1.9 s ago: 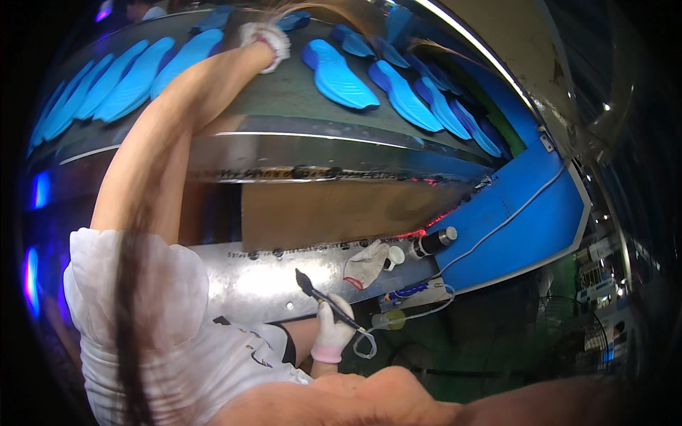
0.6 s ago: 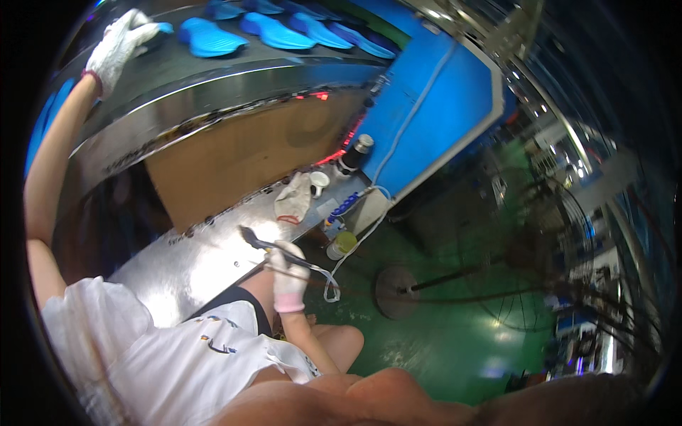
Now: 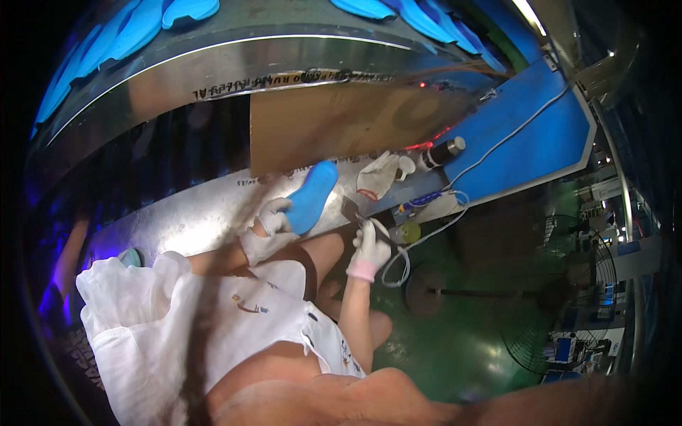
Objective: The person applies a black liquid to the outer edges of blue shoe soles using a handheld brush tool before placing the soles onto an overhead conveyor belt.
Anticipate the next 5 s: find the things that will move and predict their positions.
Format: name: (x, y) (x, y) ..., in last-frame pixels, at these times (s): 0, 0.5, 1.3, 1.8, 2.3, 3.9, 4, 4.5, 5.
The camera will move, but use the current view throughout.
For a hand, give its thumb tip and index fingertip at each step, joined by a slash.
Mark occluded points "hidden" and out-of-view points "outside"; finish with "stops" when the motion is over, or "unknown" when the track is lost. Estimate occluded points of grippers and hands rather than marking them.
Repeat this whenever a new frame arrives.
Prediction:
black brush tool with feed tube: (370, 227) (322, 221) (337, 223) (343, 229) (336, 233) (363, 220) (349, 237) (387, 246) (384, 236)
blue shoe sole: (310, 198) (314, 194) (334, 175) (344, 170) (351, 210) (355, 174) (344, 164) outside outside
blue shoe sole: (363, 6) hidden hidden hidden hidden hidden hidden hidden (242, 25)
left hand: (294, 237)/(285, 232) (291, 185)/(319, 201) (296, 166)/(334, 176) (304, 153)/(344, 176) (333, 174)/(344, 193) (322, 146)/(353, 171) (305, 142)/(339, 166) (346, 43)/(359, 22) (251, 94)/(247, 70)
right hand: (368, 223)/(369, 218) (311, 217)/(319, 215) (326, 221)/(331, 214) (324, 229)/(331, 222) (316, 239)/(319, 225) (351, 217)/(358, 209) (334, 233)/(346, 222) (377, 244)/(388, 231) (378, 236)/(383, 226)

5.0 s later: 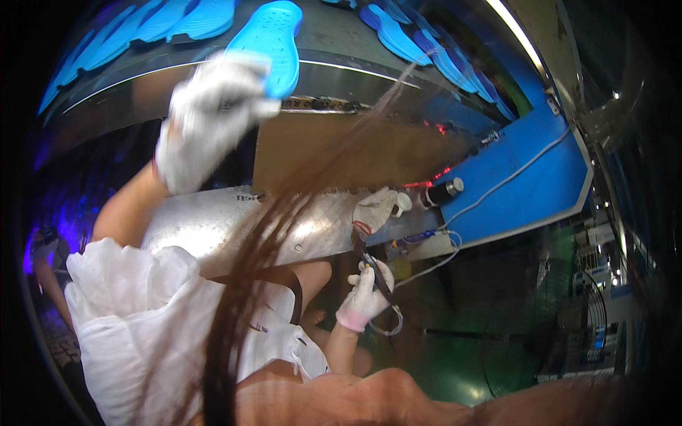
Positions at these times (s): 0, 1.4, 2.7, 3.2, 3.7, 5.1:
black brush tool with feed tube: (374, 269) (353, 246) (297, 281) (317, 275) (337, 278) (380, 271)
blue shoe sole: (266, 48) (330, 223) (342, 231) (344, 236) (340, 215) hidden
blue shoe sole: (395, 35) hidden hidden hidden hidden (311, 175)
left hand: (264, 115)/(263, 92) (294, 199)/(339, 222) (327, 184)/(343, 206) (335, 202)/(361, 199) (340, 178)/(351, 188) (284, 258)/(286, 247)
right hand: (368, 268)/(374, 260) (337, 238)/(346, 236) (294, 273)/(293, 263) (319, 279)/(316, 269) (332, 270)/(329, 259) (374, 271)/(383, 266)

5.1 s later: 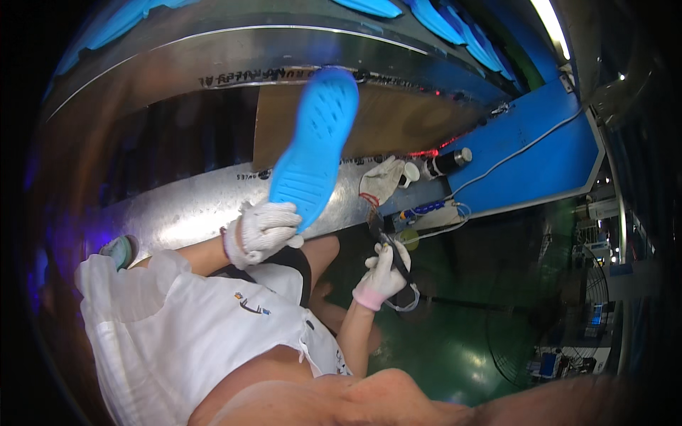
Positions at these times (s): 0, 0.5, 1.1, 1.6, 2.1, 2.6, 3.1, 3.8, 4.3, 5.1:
black brush tool with feed tube: (390, 246) (343, 208) (347, 235) (317, 251) (316, 257) (339, 250) (358, 256) (369, 227) (374, 249) (395, 250)
blue shoe sole: (314, 149) (315, 201) (336, 197) (346, 180) (361, 220) (362, 208) (357, 193) (369, 186) (156, 6) (156, 6)
blue shoe sole: (369, 6) hidden hidden hidden hidden hidden hidden hidden hidden (306, 119)
left hand: (290, 239)/(292, 229) (290, 186)/(318, 208) (308, 181)/(342, 195) (316, 151)/(355, 177) (346, 188)/(364, 191) (323, 207)/(366, 178) (309, 207)/(357, 167) (339, 149)/(366, 189) outside (292, 229)/(294, 221)
right hand: (385, 246)/(393, 240) (330, 204)/(337, 210) (333, 226)/(341, 217) (308, 244)/(316, 235) (312, 253)/(309, 242) (335, 253)/(335, 243) (354, 257)/(354, 243) (364, 220)/(371, 212) (361, 248)/(376, 238) (392, 245)/(396, 239)

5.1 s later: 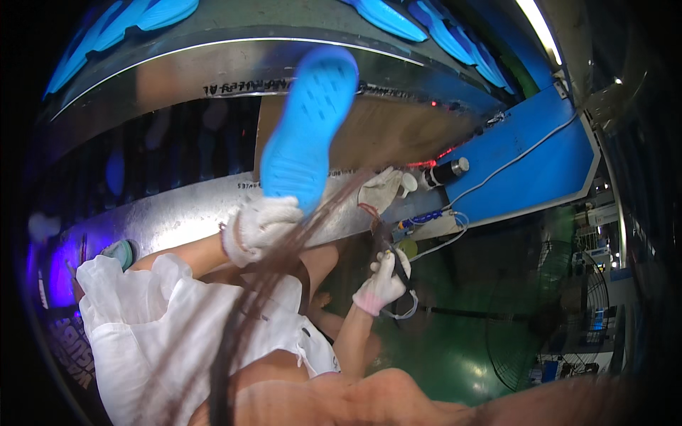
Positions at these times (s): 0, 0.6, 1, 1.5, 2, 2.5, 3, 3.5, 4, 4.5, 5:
black brush tool with feed tube: (393, 259) (335, 217) (326, 231) (338, 232) (328, 255) (331, 263) (354, 268) (370, 269) (370, 250) (376, 251) (386, 254)
blue shoe sole: (308, 130) (317, 207) (339, 206) (346, 195) (353, 212) (350, 222) (346, 205) (330, 114) (94, 50) stops
blue shoe sole: (386, 17) (386, 17) (386, 17) (386, 17) (386, 17) (386, 17) (386, 17) (386, 17) (386, 17) (214, 1) (221, 19)
left hand: (292, 236)/(294, 228) (293, 192)/(319, 208) (301, 189)/(338, 201) (300, 172)/(343, 185) (341, 166)/(354, 197) (344, 189)/(360, 192) (328, 183)/(359, 169) (289, 59)/(353, 117) (179, 27)/outside (189, 45)/(192, 30) (194, 96)/(191, 73)
right hand: (391, 254)/(394, 248) (320, 210)/(329, 210) (321, 220)/(327, 213) (333, 227)/(339, 219) (322, 251)/(320, 239) (327, 258)/(326, 247) (340, 260)/(343, 248) (348, 263)/(362, 253) (358, 252)/(368, 238) (367, 251)/(376, 240) (385, 254)/(387, 245)

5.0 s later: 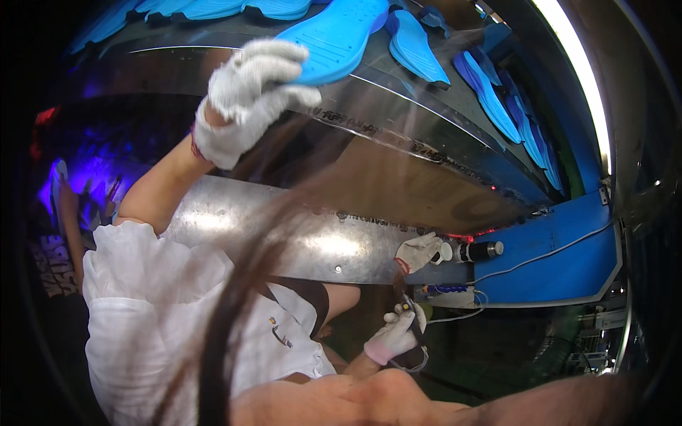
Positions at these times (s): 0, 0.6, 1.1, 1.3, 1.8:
black brush tool with feed tube: (410, 311) (394, 297) (350, 275) (391, 278) (374, 281)
blue shoe sole: (334, 38) (347, 246) (358, 247) (373, 261) (384, 241)
left hand: (295, 108)/(302, 85) (314, 272)/(323, 257) (341, 230)/(362, 254) (354, 242)/(376, 267) (358, 216)/(388, 238)
right hand: (410, 310)/(413, 302) (392, 288)/(391, 286) (344, 271)/(353, 268) (382, 270)/(390, 270) (365, 277)/(377, 273)

